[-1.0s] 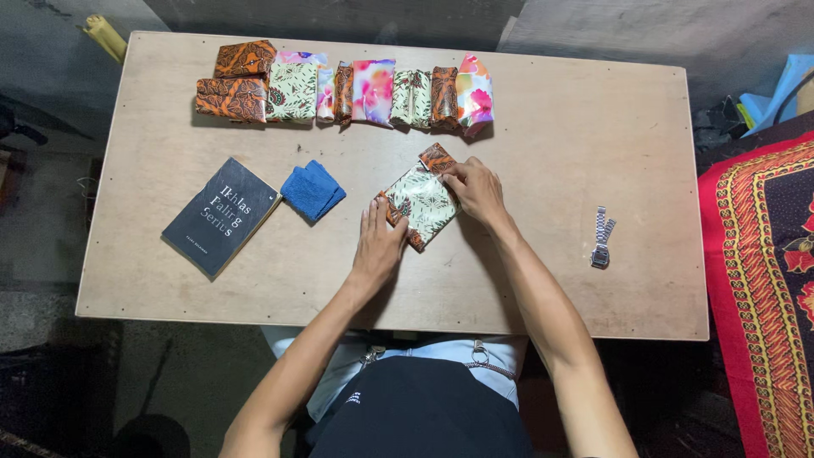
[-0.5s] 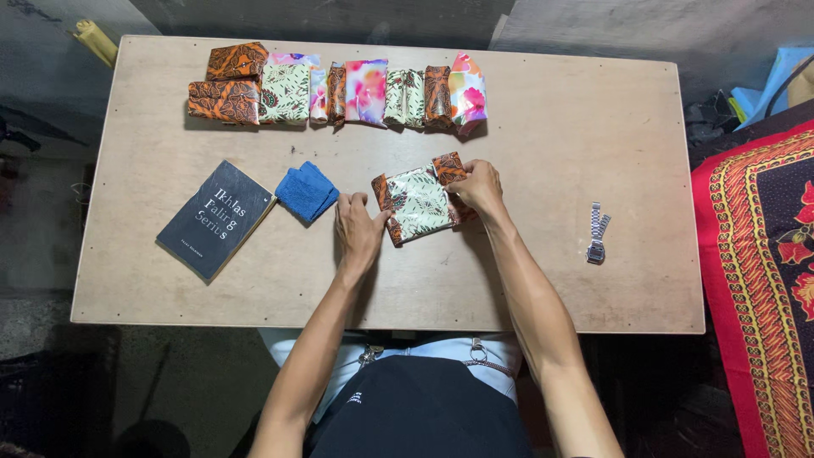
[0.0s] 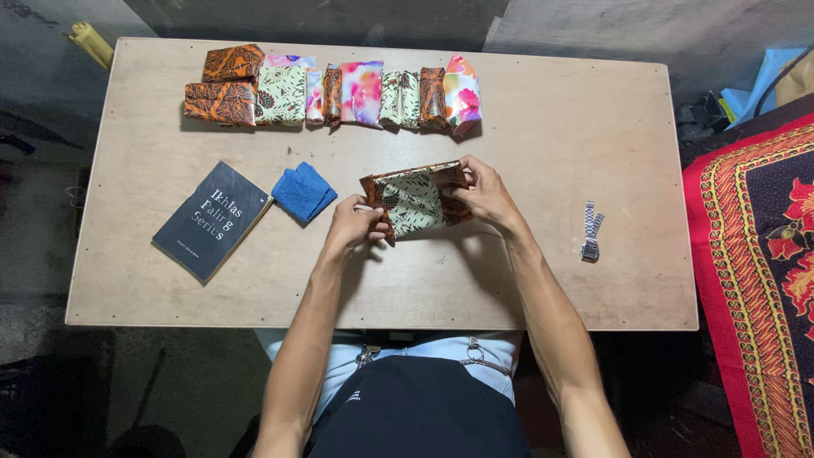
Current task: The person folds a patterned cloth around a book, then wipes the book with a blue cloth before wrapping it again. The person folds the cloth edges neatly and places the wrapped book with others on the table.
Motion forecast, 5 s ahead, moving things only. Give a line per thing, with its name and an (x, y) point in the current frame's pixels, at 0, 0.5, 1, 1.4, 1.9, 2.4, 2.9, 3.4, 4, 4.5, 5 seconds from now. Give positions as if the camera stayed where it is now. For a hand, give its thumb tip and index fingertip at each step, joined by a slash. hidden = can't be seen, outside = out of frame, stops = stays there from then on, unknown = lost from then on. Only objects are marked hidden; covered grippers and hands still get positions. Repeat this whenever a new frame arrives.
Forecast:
flat orange batik-wrapped book: (415, 198) (411, 178) (415, 192) (419, 203) stops
left hand: (378, 210)/(377, 208) (364, 187)/(353, 176) (376, 202)/(373, 184) (384, 207)/(376, 191) (377, 208)/(377, 182) (420, 202)/(418, 174) (393, 207)/(375, 175) (412, 202)/(405, 172) (398, 198)/(390, 166) (402, 203)/(381, 170) (384, 209)/(371, 199)
right hand: (448, 189)/(450, 175) (439, 192)/(443, 185) (452, 200)/(443, 187) (460, 203)/(470, 175) (453, 209)/(452, 190) (425, 202)/(427, 171) (433, 209)/(454, 174) (414, 204)/(419, 175) (432, 197)/(444, 166) (426, 208)/(445, 173) (447, 208)/(464, 191)

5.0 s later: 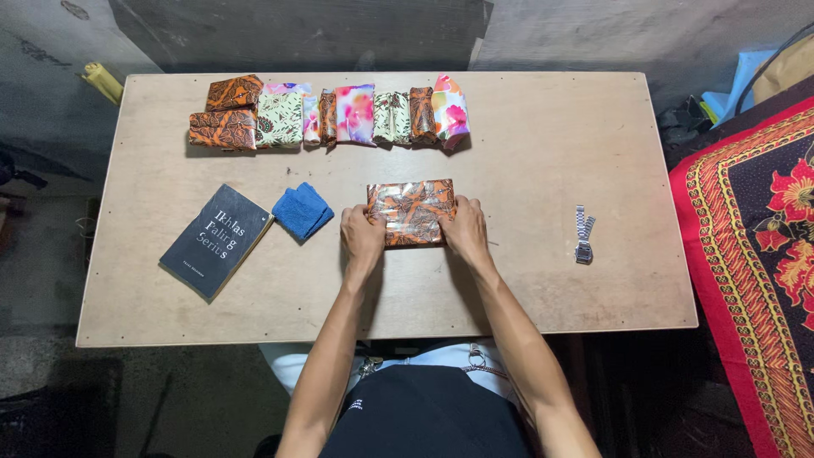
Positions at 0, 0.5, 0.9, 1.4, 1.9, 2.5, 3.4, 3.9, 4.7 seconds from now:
flat orange batik-wrapped book: (412, 212) (416, 209) (404, 179) (415, 186) (499, 159) (527, 106) (510, 100) (502, 102) (509, 104)
left hand: (381, 220)/(369, 212) (379, 214)/(378, 209) (351, 182)/(354, 175) (369, 178)/(372, 171) (454, 146)/(441, 140) (498, 74)/(496, 55) (497, 113)/(503, 101) (492, 124)/(506, 113) (498, 162)/(504, 139)
right hand: (442, 216)/(458, 200) (451, 209)/(452, 201) (451, 182)/(444, 165) (450, 197)/(449, 175) (514, 195)/(525, 171) (518, 150)/(535, 143) (503, 141)/(526, 138) (522, 143)/(535, 143) (509, 170)/(515, 155)

